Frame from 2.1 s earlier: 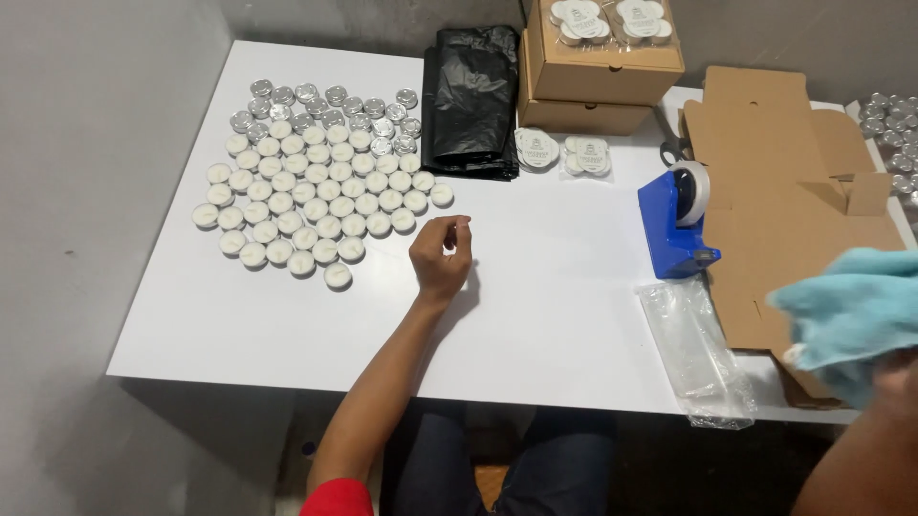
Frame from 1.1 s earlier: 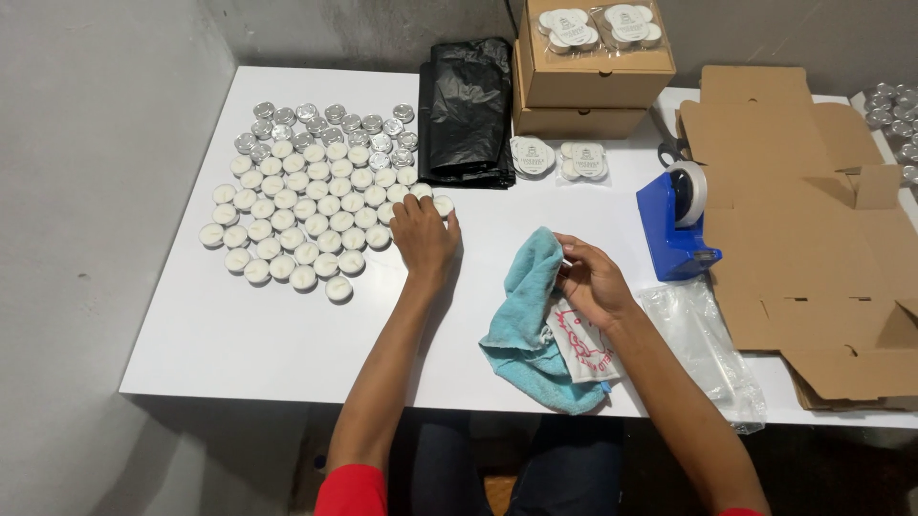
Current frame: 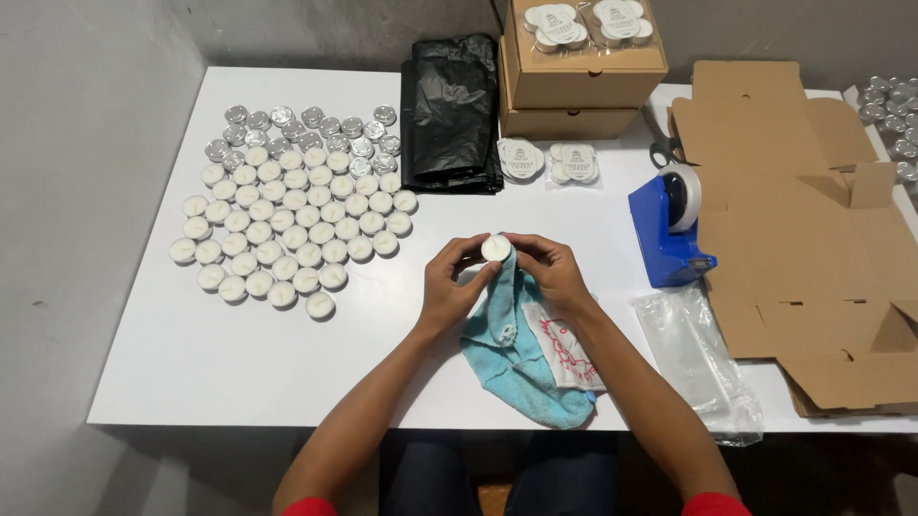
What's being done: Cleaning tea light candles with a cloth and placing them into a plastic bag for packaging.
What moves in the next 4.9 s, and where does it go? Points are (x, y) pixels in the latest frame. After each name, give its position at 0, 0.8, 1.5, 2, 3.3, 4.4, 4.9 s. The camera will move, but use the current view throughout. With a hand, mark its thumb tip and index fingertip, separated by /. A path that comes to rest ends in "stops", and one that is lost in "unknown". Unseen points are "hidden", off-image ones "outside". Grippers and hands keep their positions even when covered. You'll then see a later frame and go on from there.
right hand: (507, 253)/(503, 233) (511, 264)/(507, 240) (509, 268)/(503, 245) (504, 265)/(499, 244) (510, 269)/(507, 240) (589, 406)/(542, 343) unknown

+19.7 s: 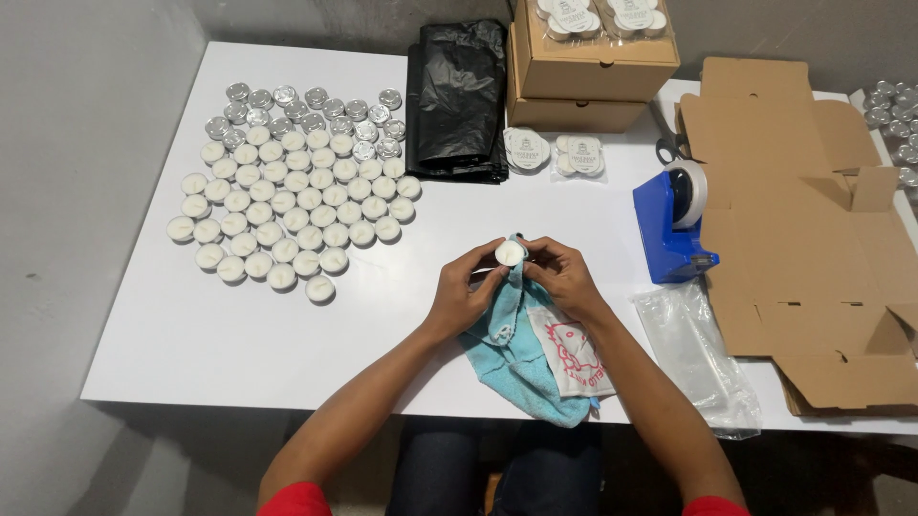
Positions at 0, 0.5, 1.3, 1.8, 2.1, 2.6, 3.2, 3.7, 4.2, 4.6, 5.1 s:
white tea light candle: (509, 254) (509, 253) (507, 249) (509, 253) (509, 255) (508, 252) (508, 254) (477, 222) (496, 195) stops
left hand: (506, 268)/(505, 236) (503, 265)/(505, 234) (504, 265)/(498, 230) (504, 267)/(502, 230) (507, 267)/(504, 232) (508, 265)/(504, 231) (508, 267)/(504, 234) (480, 236)/(467, 213) (502, 209)/(482, 190) (479, 241)/(457, 223) (329, 311)/(288, 303)

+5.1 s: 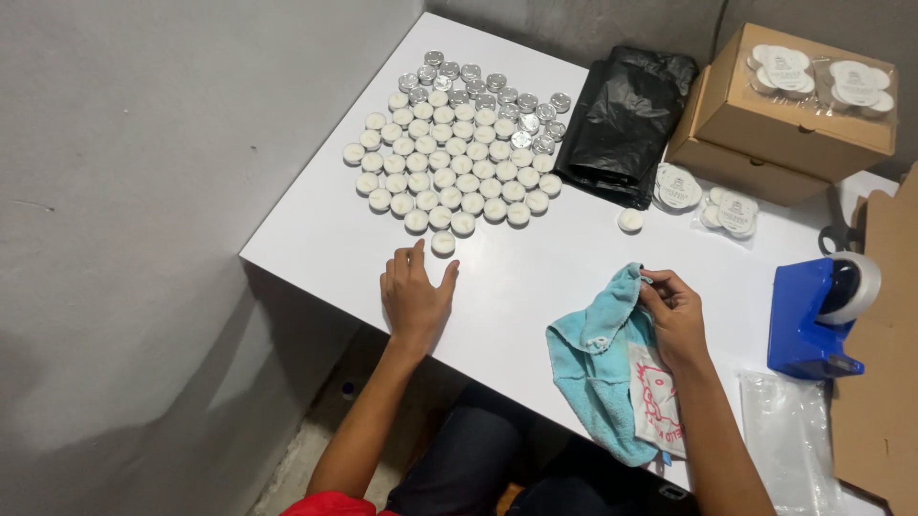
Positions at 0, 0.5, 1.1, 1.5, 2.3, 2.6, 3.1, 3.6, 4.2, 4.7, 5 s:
white tea light candle: (443, 244) (509, 257) (638, 269) (626, 276) stops
left hand: (455, 264)/(425, 246) (518, 274)/(502, 247) (642, 285)/(642, 252) (630, 289)/(631, 258) (627, 289)/(637, 259) (626, 290)/(640, 260) (626, 284)/(632, 252) (632, 289)/(640, 260) (633, 290)/(642, 261) (627, 287)/(640, 260) (623, 287)/(637, 257)
right hand: (639, 284)/(638, 274) (638, 282)/(637, 267) (646, 285)/(653, 253) (641, 289)/(641, 269) (646, 288)/(643, 278) (645, 288)/(643, 276) (650, 285)/(651, 279) (636, 294)/(638, 268) (638, 290)/(638, 265) (646, 291)/(646, 280) (642, 294)/(645, 279)

